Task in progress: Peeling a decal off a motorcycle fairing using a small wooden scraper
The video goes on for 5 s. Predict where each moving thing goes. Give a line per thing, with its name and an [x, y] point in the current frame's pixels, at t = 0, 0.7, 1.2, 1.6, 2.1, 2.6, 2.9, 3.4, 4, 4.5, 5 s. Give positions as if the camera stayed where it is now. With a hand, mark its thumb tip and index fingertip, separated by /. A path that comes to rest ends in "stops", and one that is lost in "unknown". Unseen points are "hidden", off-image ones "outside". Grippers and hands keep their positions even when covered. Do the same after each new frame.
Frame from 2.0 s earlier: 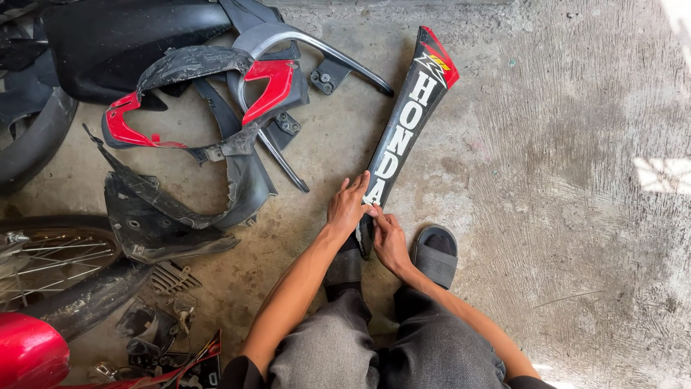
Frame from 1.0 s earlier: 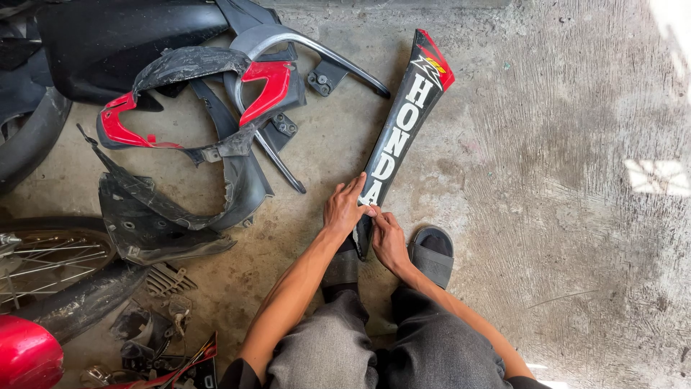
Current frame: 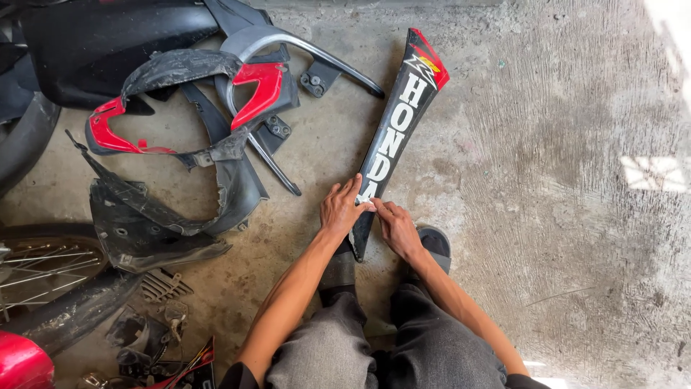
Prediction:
small yellowish scraper: [374, 205] [375, 211] [381, 208] [396, 199] [383, 222] [381, 221] [381, 220] [379, 222] [379, 221] [386, 205] [383, 226]
left hand: [374, 210]/[360, 175] [373, 210]/[359, 173] [376, 213]/[362, 173] [361, 194]/[361, 176] [373, 218]/[362, 174] [367, 215]/[357, 175] [367, 214]/[357, 177] [368, 218]/[357, 179] stops
right hand: [379, 215]/[370, 197] [377, 217]/[369, 202] [382, 215]/[379, 199] [402, 208]/[395, 203] [379, 226]/[376, 216] [377, 223]/[373, 215] [377, 221]/[374, 215] [377, 224]/[374, 220] [376, 222]/[375, 219] [383, 205]/[382, 198] [377, 225]/[376, 220]

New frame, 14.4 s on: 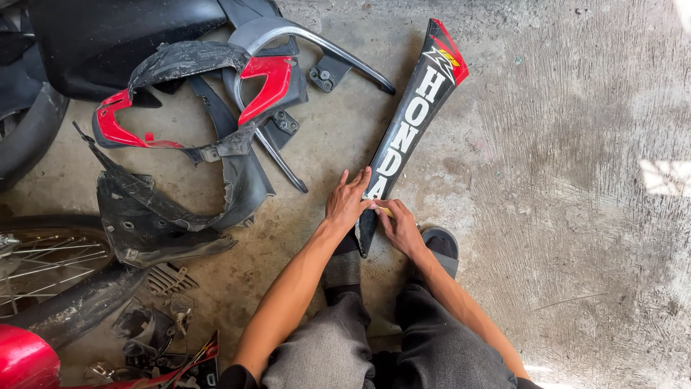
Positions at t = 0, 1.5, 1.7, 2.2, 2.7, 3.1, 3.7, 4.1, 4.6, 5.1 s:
right hand: [376, 212]/[374, 204] [377, 213]/[375, 206] [380, 219]/[374, 203] [389, 223]/[378, 201] [384, 220]/[378, 200] stops

